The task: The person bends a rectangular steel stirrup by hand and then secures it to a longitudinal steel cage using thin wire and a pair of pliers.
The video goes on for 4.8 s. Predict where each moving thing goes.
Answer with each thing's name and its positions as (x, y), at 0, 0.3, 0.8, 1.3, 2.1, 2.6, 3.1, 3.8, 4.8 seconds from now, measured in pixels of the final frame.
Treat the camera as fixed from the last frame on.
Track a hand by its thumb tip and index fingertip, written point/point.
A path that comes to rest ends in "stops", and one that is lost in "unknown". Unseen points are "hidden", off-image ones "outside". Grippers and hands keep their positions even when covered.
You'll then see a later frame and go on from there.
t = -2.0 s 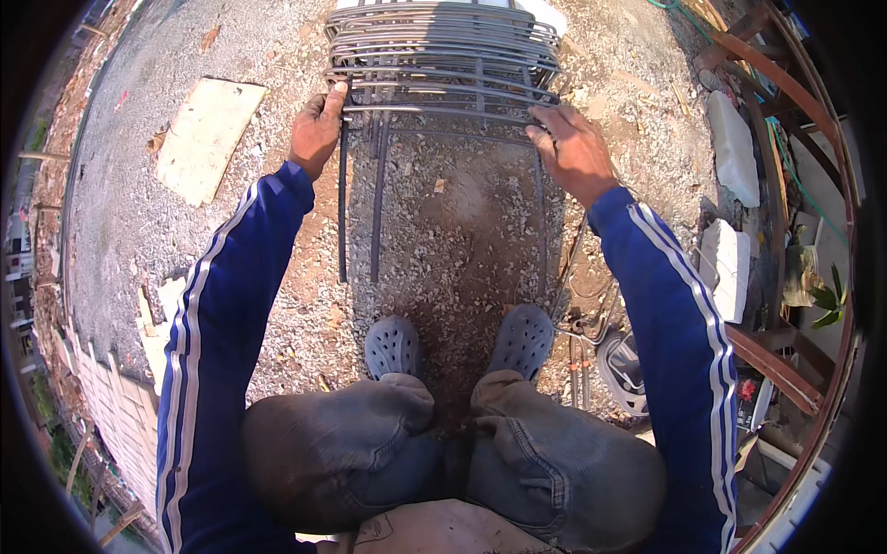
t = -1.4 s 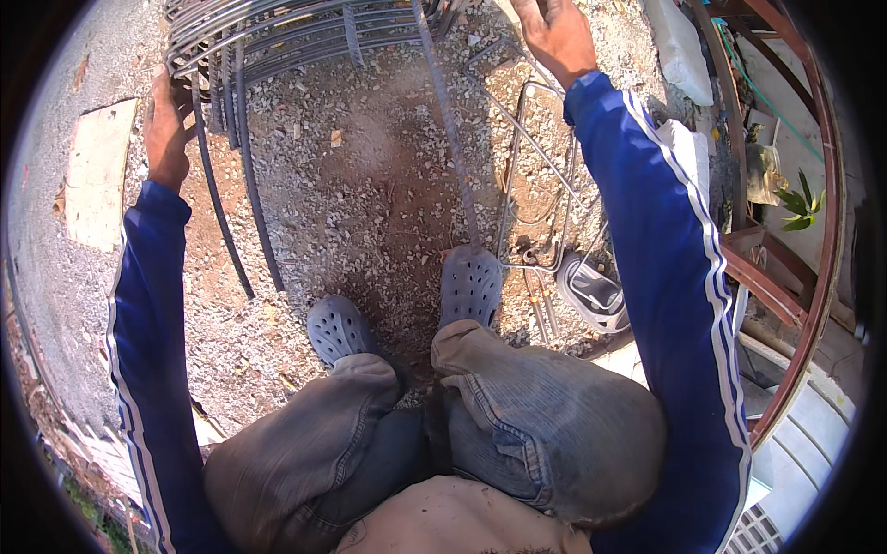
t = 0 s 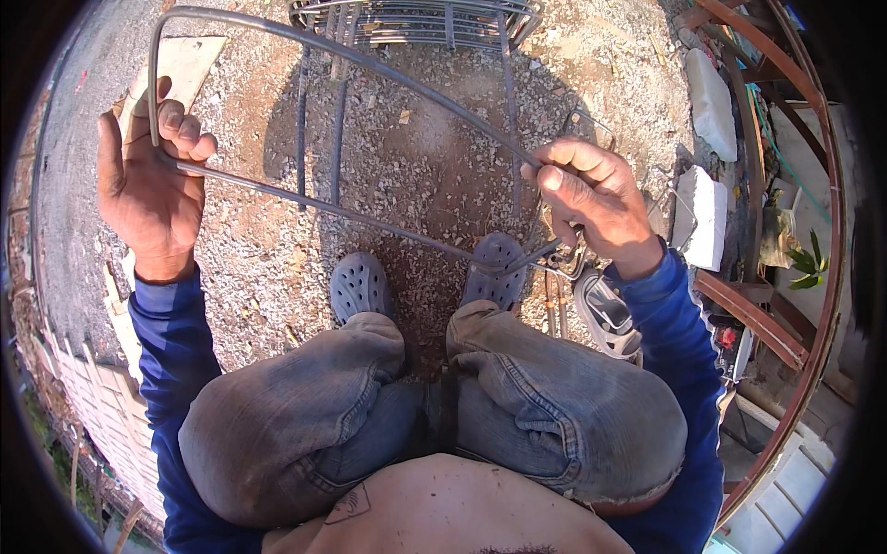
rectangular steel stirrup: (340, 138) (428, 131) (421, 182) (429, 27) hidden hidden hidden hidden hidden
rectangular steel stirrup: (579, 180) (579, 180) (579, 180) (576, 190) (615, 154) (427, 235) (415, 241) (396, 245) (406, 85)
left hand: (127, 118)/(187, 80) (340, 180)/(365, 107) (379, 161)/(384, 146) (348, 41)/(350, 9) (387, 159)/(386, 100) (253, 167)/(278, 174) (275, 178)/(284, 189) (294, 204)/(308, 209) (279, 85)/(284, 62)
right hand: (548, 170)/(529, 168) (525, 190)/(494, 183) (533, 188)/(532, 183) (624, 139)/(629, 140) (648, 201)/(643, 212) (532, 231)/(534, 227) (531, 199)/(535, 207) (522, 212)/(514, 219) (618, 246)/(630, 248)

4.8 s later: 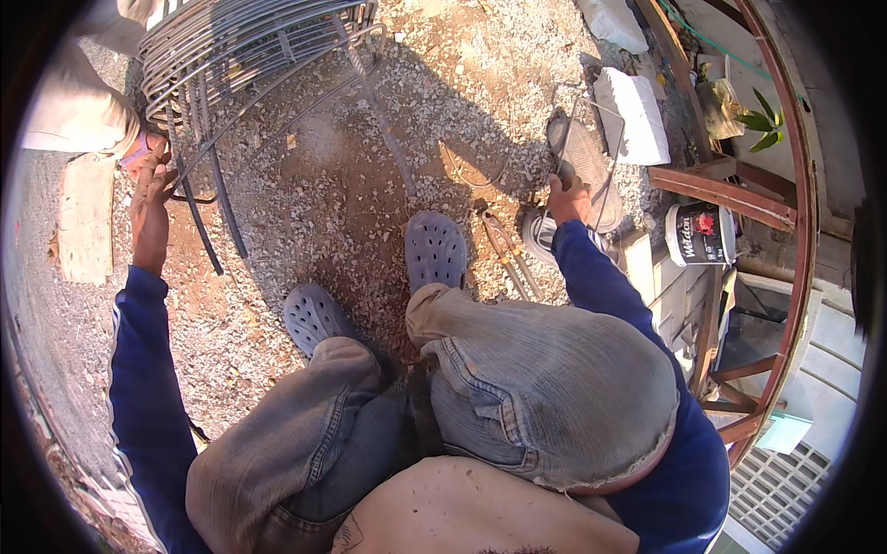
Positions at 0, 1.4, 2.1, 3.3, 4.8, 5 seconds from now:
rectangular steel stirrup: (588, 155) (156, 233) (190, 313) (130, 309) hidden hidden
left hand: (166, 169)/(165, 145) (327, 295)/(348, 270) (280, 269)/(279, 218) (277, 173)/(275, 159) (320, 320)/(316, 269) (331, 334)/(331, 286)
right hand: (555, 180)/(569, 177) (381, 146)/(357, 134) (370, 230)/(362, 248) (368, 220)/(359, 231) (492, 281)/(512, 258) (510, 272)/(523, 251)

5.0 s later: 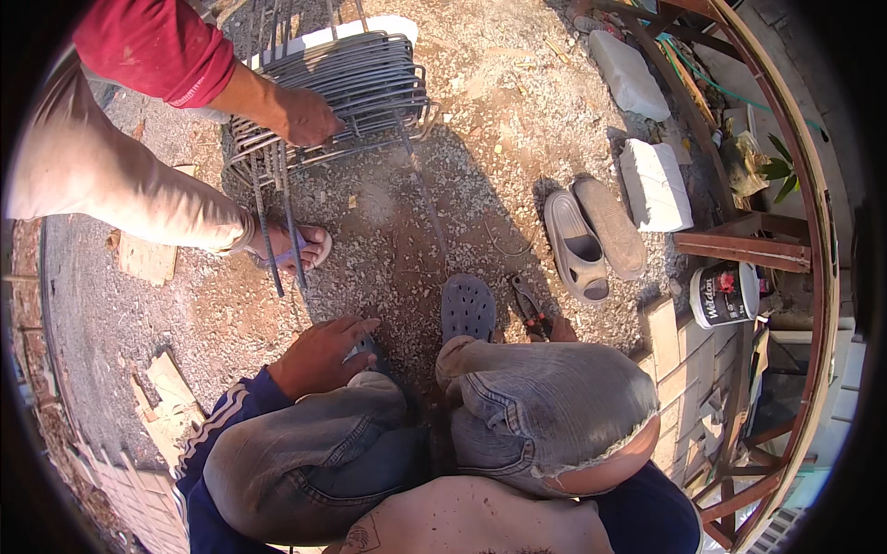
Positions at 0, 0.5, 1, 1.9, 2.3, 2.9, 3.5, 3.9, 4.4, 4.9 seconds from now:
orange-handled pliers: (529, 307) hidden hidden (772, 472) (703, 536) (785, 425) (778, 114) (709, 3) outside hidden
left hand: (370, 362)/(376, 323) (383, 352)/(385, 326) (257, 431)/(222, 333) (187, 523)/(206, 527) (112, 416)/(137, 435) (344, 318)/(315, 330) (624, 207)/(577, 205) (624, 40)/(596, 61) outside outside
right hand: (538, 336)/(551, 317) (547, 309)/(545, 308) (552, 280)/(557, 290) (755, 540)/(751, 548) outside (782, 445)/(778, 452) (803, 141)/(806, 151) (717, 6)/(721, 14) outside outside

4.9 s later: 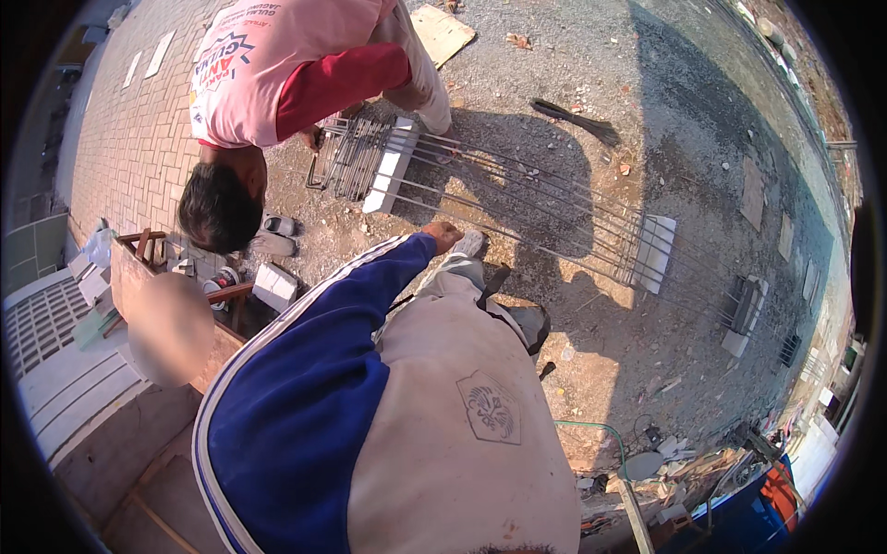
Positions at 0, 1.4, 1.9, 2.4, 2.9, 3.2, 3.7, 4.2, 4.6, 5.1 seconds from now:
orange-handled pliers: hidden (579, 259) (482, 267) (486, 267) (488, 262) (467, 253) (437, 267) (446, 240) (452, 239) (438, 228)
bunch of steel stirrups: (353, 157) (353, 157) (358, 162) (357, 163) (362, 159) (361, 148) (349, 160) (354, 156) (413, 161) (472, 169)
left hand: (461, 236)/(453, 233) (389, 193)/(371, 195) (358, 156)/(337, 157) (343, 148)/(335, 155) (374, 155)/(343, 160) (370, 152)/(342, 148) (340, 129)/(339, 133) (348, 149)/(350, 158) (395, 150)/(399, 167) (476, 169)/(470, 183)
right hand: (519, 396)/(521, 399) (562, 274)/(567, 271) (468, 279)/(475, 274) (470, 281)/(478, 275) (478, 274)/(484, 268) (457, 257)/(460, 258) (429, 266)/(428, 269) (441, 240)/(440, 244) (442, 237)/(442, 241) (445, 245)/(442, 251)

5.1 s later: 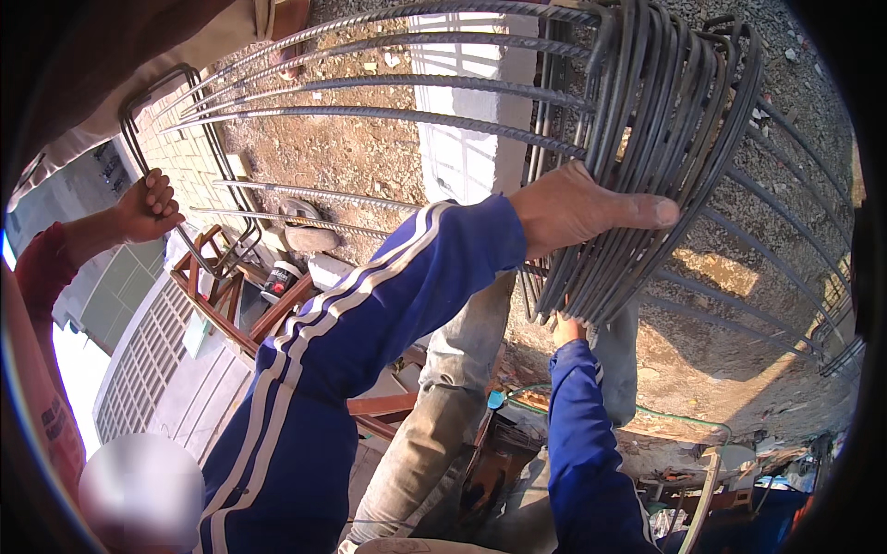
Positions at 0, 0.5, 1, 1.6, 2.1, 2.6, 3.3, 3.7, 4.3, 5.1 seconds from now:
orange-handled pliers: (557, 243) (529, 218) (433, 227) (543, 303) (552, 303) (553, 298) (552, 292) (566, 307) (564, 314) (576, 314)
bunch of steel stirrups: (644, 159) (690, 179) (690, 179) (690, 179) (678, 186) (680, 199) (691, 185) stops
long white block: (471, 111) (487, 134) (405, 124) (412, 117) stops
left hand: (670, 223)/(638, 214) (482, 167)/(429, 138) (397, 145)/(354, 129) (366, 145)/(321, 131) (603, 199)/(574, 172) (682, 212)/(666, 205) (589, 218)/(573, 205) (565, 226)/(536, 180) (532, 261)/(511, 240) (557, 146)/(519, 101)
right hand: (569, 282)/(564, 289) (510, 231)/(521, 221) (433, 259)/(441, 248) (521, 311)/(523, 305) (542, 294)/(540, 291) (544, 291)/(540, 285) (541, 287)/(536, 289) (554, 306)/(551, 307) (555, 314)/(552, 312) (572, 305)/(565, 306)

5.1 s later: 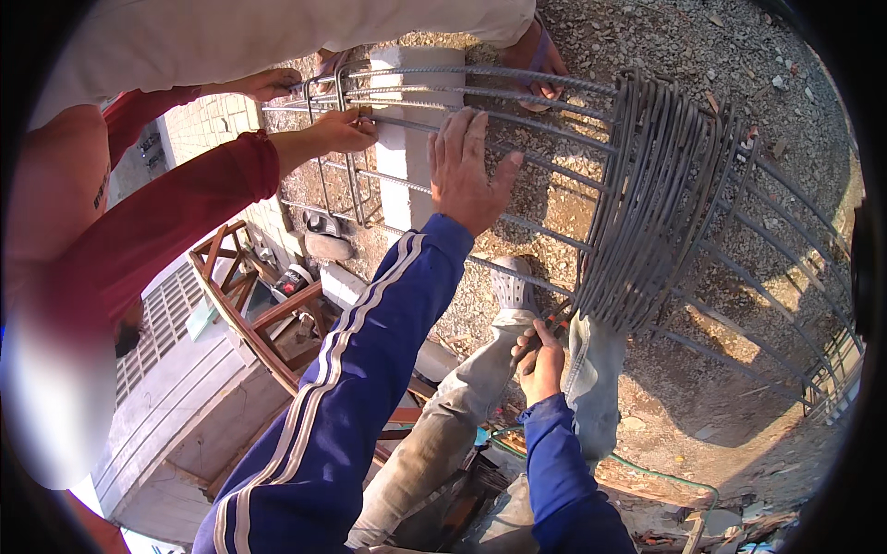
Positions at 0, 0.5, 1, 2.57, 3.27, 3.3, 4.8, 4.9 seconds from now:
orange-handled pliers: (546, 332) (539, 335) (542, 333) (597, 453) (716, 535) (710, 543) hidden outside
left hand: (515, 157)/(483, 119) (515, 146)/(487, 120) (512, 159)/(486, 126) (459, 409)/(460, 384) (350, 399)/(364, 389) (352, 400)/(365, 391) unknown
right hand: (542, 323)/(537, 324) (541, 322)/(535, 324) (540, 323)/(537, 324) (579, 471)/(578, 467) (677, 551)/(698, 541) outside/(698, 549) unknown

